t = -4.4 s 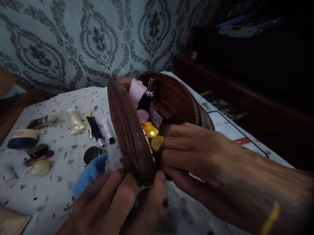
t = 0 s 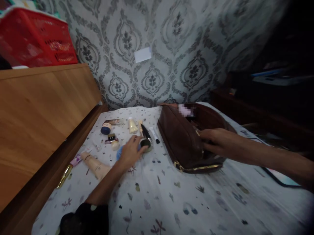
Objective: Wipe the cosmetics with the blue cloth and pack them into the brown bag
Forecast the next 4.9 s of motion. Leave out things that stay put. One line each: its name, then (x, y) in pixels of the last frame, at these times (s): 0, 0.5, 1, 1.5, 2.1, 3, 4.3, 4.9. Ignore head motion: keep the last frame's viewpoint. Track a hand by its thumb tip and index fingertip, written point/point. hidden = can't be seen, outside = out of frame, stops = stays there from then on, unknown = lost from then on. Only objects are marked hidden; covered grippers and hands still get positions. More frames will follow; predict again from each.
blue cloth: (120, 153) (101, 133) (102, 132) (108, 141) (128, 160) (158, 177) (151, 156) (151, 162)
beige bottle with navy cap: (106, 128) (106, 128) (106, 128) (114, 134) (140, 158) (158, 177) (157, 168) (162, 167)
left hand: (145, 145)/(143, 139) (108, 128)/(99, 126) (110, 128)/(103, 129) (116, 135)/(113, 130) (139, 162)/(140, 150) (169, 181)/(169, 170) (162, 175)/(147, 143) (162, 172)/(150, 148)

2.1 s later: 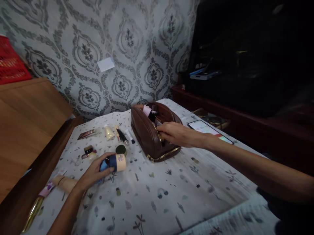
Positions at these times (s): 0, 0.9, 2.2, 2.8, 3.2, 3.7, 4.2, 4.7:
blue cloth: (104, 168) (131, 174) (124, 157) (125, 163) (127, 156) (152, 122) (144, 126) (139, 129)
beige bottle with navy cap: (116, 163) (133, 174) (130, 166) (134, 164) (149, 161) (217, 116) (211, 123) (213, 128)
left hand: (114, 166)/(116, 154) (140, 174)/(140, 164) (135, 171)/(120, 146) (135, 168)/(123, 150) (141, 163)/(130, 143) (154, 124)/(154, 124) unknown
right hand: (161, 133)/(160, 138) (125, 189)/(122, 174) (133, 164)/(126, 163) (137, 165)/(136, 158) (155, 171)/(152, 150) (221, 114)/(215, 110) (213, 124)/(211, 117) (214, 129)/(213, 122)

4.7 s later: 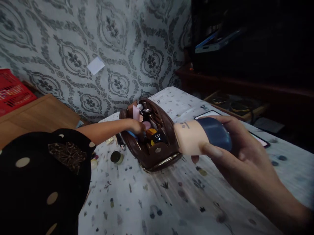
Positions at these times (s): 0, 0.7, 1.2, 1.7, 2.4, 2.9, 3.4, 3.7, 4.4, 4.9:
blue cloth: (132, 133) (137, 134) (137, 129) (133, 131) (125, 135) (128, 118) (124, 122) (126, 115) stops
beige bottle with navy cap: (203, 136) (202, 136) (193, 135) (187, 135) (170, 115) (155, 106) (137, 110) (134, 112) hidden hidden
left hand: (149, 133)/(148, 130) (148, 141)/(151, 135) (140, 131)/(143, 128) unknown
right hand: (196, 143)/(204, 126) (196, 140)/(203, 124) (185, 140)/(195, 124) (179, 144)/(189, 123) (166, 123)/(173, 102) (155, 114)/(155, 91) (141, 114)/(133, 107) (136, 117)/(130, 109) (135, 111)/(132, 109) (136, 113)/(135, 109)

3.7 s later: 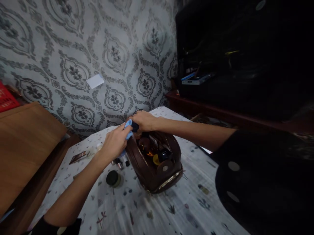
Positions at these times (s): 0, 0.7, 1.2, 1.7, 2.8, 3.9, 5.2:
blue cloth: (128, 131) (129, 130) (129, 132) (129, 133) (124, 140) (124, 140) (100, 153)
left hand: (121, 137)/(131, 132) (123, 136)/(132, 131) (126, 133)/(134, 130) (128, 134)/(135, 129) (124, 136)/(137, 129) (125, 135)/(134, 132) (106, 135)/(106, 133)

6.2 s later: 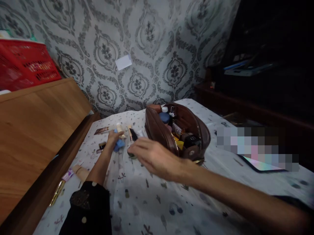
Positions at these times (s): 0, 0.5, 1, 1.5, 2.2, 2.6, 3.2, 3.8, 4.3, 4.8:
blue cloth: (119, 143) (129, 165) (128, 189) (137, 190) (119, 184) (120, 186) (121, 177) (126, 188) (129, 194) (148, 198)
cream tube with white cap: (120, 131) (130, 157) (122, 181) (131, 163) (120, 187) (121, 189) (117, 183) (129, 174) (135, 166) (157, 165)
left hand: (124, 128)/(121, 130) (132, 154)/(132, 152) (122, 156)/(128, 163) (150, 183)/(134, 148) (117, 155)/(122, 155) (124, 157)/(129, 162) (114, 151)/(124, 153) (130, 159)/(133, 162) (137, 161)/(138, 172) (156, 163)/(153, 167)
right hand: (136, 153)/(126, 155) (135, 154)/(134, 147) (124, 176)/(128, 176) (136, 157)/(136, 163) (128, 172)/(127, 166) (129, 178)/(125, 167) (128, 182)/(125, 164) (130, 176)/(132, 155) (130, 174)/(139, 156) (146, 180)/(149, 160)

